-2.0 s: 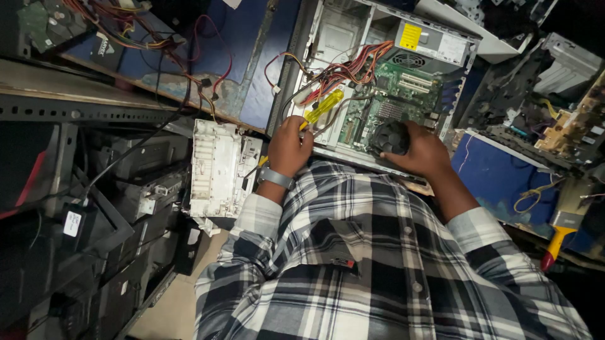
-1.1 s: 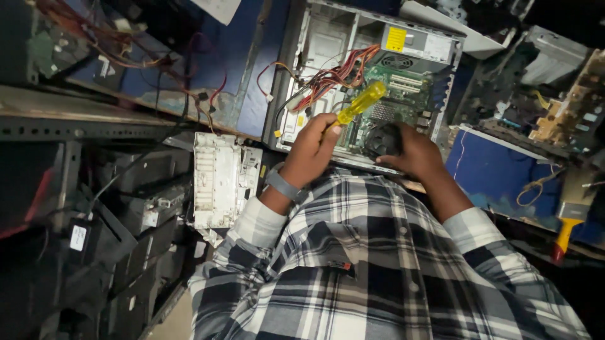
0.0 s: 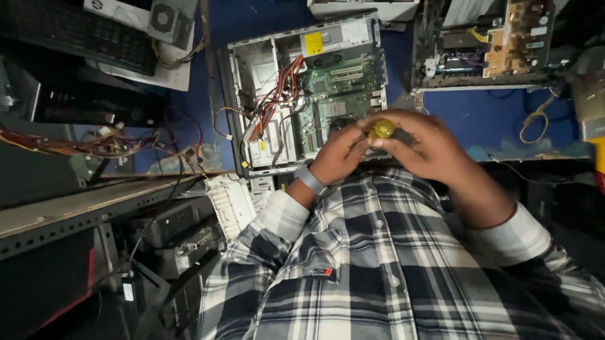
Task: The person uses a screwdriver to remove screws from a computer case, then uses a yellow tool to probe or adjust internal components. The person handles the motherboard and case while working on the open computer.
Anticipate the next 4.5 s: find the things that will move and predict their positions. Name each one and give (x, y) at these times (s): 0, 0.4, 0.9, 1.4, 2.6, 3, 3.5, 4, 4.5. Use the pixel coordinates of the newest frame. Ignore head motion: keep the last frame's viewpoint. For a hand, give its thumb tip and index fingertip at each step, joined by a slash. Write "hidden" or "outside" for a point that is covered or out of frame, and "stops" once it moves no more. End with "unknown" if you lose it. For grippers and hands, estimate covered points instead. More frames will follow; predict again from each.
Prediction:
yellow-handled screwdriver: (379, 130) (375, 132) (367, 139) hidden (365, 144) (365, 142) (364, 141) (342, 112) (343, 105)
left hand: (372, 143)/(377, 129) (367, 144)/(368, 134) (358, 147)/(365, 138) (355, 154)/(363, 143) (357, 151)/(360, 145) (363, 150)/(361, 144) (361, 148)/(365, 138) (341, 123)/(342, 108) (345, 113)/(345, 100)
right hand: (377, 144)/(369, 119) (374, 144)/(365, 120) (364, 155)/(364, 132) (361, 161)/(356, 148) (352, 155)/(372, 137) (350, 149)/(376, 134) (364, 157)/(354, 132) (344, 128)/(329, 99) (344, 116)/(329, 88)

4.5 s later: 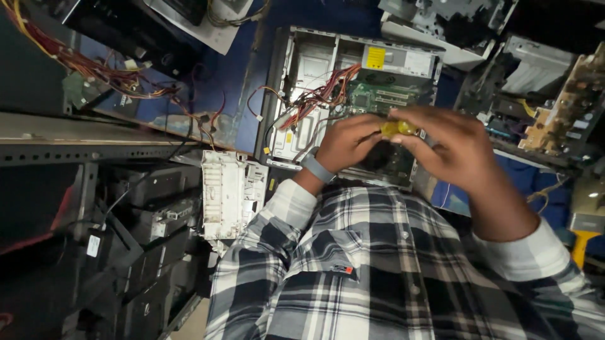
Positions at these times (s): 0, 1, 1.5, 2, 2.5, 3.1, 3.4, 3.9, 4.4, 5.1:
yellow-handled screwdriver: (391, 128) (390, 129) (398, 130) (401, 127) (402, 126) (399, 124) (403, 126) (399, 122) (397, 123) (408, 122)
left hand: (382, 136)/(388, 123) (388, 138)/(397, 125) (392, 137)/(398, 125) (399, 139)/(405, 127) (403, 134)/(407, 126) (397, 128)/(403, 125) (404, 133)/(408, 122) (396, 131)/(408, 120) (398, 129)/(400, 123) (403, 129)/(402, 119)
right hand: (396, 140)/(395, 109) (392, 137)/(394, 109) (399, 119)/(428, 130) (405, 118)/(441, 129) (390, 122)/(417, 114) (392, 124)/(417, 116) (388, 110)/(423, 116) (390, 122)/(410, 108) (397, 122)/(413, 116) (409, 102)/(445, 117)

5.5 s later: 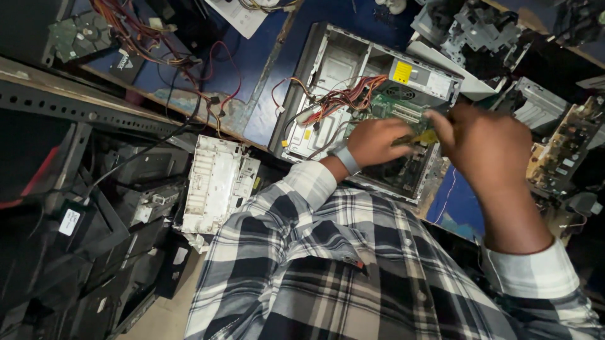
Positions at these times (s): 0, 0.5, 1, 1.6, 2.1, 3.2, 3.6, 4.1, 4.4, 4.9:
yellow-handled screwdriver: (423, 137) (418, 137) (417, 139) (413, 133) (413, 135) (412, 136) (410, 165) (406, 168) stops
left hand: (412, 152)/(410, 136) (405, 149)/(412, 137) (412, 148)/(413, 139) (406, 148)/(407, 137) (404, 147)/(409, 134) (400, 144)/(410, 131) (399, 176)/(406, 165) (392, 176)/(403, 167) (390, 178)/(404, 167) (390, 185)/(399, 168)
right hand: (428, 120)/(452, 128) (429, 120)/(459, 145) (426, 124)/(452, 135) (419, 119)/(444, 134) (425, 126)/(448, 132) (413, 145)/(426, 116) (417, 172)/(430, 143) (412, 179)/(423, 149) (413, 178)/(426, 161) (403, 182)/(430, 185)

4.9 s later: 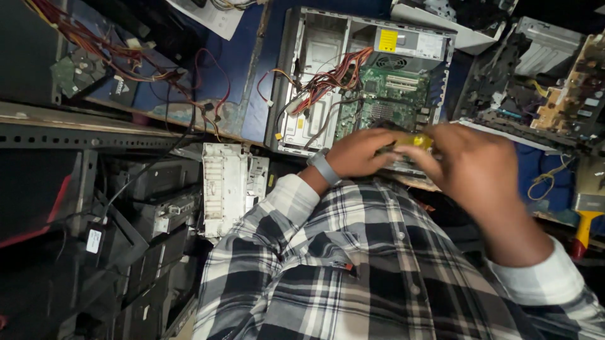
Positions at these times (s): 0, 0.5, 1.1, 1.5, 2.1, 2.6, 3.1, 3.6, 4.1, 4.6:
yellow-handled screwdriver: (408, 142) (406, 146) (396, 143) (389, 141) (374, 158) (374, 151) (376, 149) stops
left hand: (394, 160)/(402, 141) (389, 158)/(395, 146) (375, 149)/(374, 143) (373, 151)/(380, 139) (372, 153)/(374, 145) (365, 151)/(372, 147) (369, 151)/(368, 140) (367, 159)/(372, 144) (375, 156)/(373, 144) (375, 159)/(374, 140)
right hand: (401, 154)/(432, 153) (393, 151)/(423, 147) (388, 150)/(405, 138) (382, 155)/(400, 141) (402, 168)/(398, 152) (404, 170)/(393, 143) (390, 166)/(395, 146) (372, 162)/(388, 143) (368, 159)/(380, 139) (379, 159)/(384, 139)

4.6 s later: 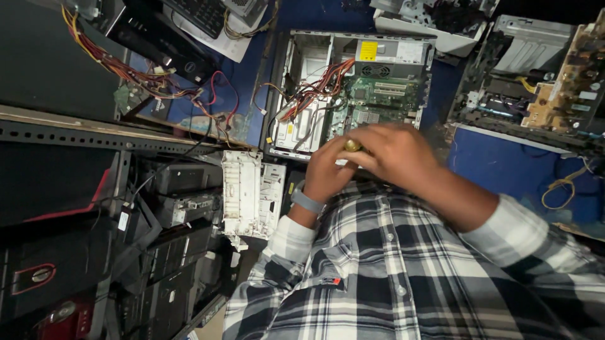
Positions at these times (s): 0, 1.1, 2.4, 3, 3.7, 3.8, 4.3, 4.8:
yellow-handled screwdriver: (352, 146) (346, 154) (341, 143) (378, 155) (389, 156) (388, 157) (386, 155) (391, 142)
left hand: (356, 160)/(353, 141) (356, 155)/(359, 146) (347, 152)/(353, 137) (382, 169)/(384, 153) (389, 165)/(389, 152) (389, 164)/(389, 151) (384, 164)/(386, 155) (390, 157)/(392, 139)
right hand: (345, 156)/(349, 137) (352, 160)/(339, 142) (343, 151)/(338, 131) (379, 167)/(376, 140) (391, 168)/(388, 141) (391, 168)/(388, 141) (386, 166)/(386, 141) (392, 153)/(397, 134)

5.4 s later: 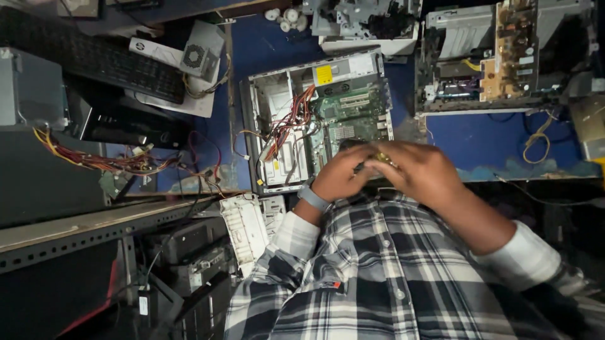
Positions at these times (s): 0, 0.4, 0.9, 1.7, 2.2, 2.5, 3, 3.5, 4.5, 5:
yellow-handled screwdriver: (378, 158) (371, 166) (378, 161) (374, 168) (372, 173) (372, 161) (374, 160) (372, 162) (366, 143) (365, 139)
left hand: (373, 169)/(379, 154) (375, 175)/(383, 161) (371, 170)/(383, 155) (378, 175)/(387, 163) (369, 171)/(379, 160) (369, 168)/(373, 155) (369, 166)/(372, 154) (372, 172)/(376, 157) (368, 147)/(366, 133) (364, 147)/(368, 133)
right hand: (371, 167)/(374, 145) (369, 180)/(365, 157) (368, 170)/(384, 154) (369, 179)/(365, 165) (373, 176)/(361, 159) (356, 162)/(379, 154) (356, 163)/(377, 153) (358, 168)/(376, 154) (368, 155)/(364, 130) (366, 149)/(361, 127)

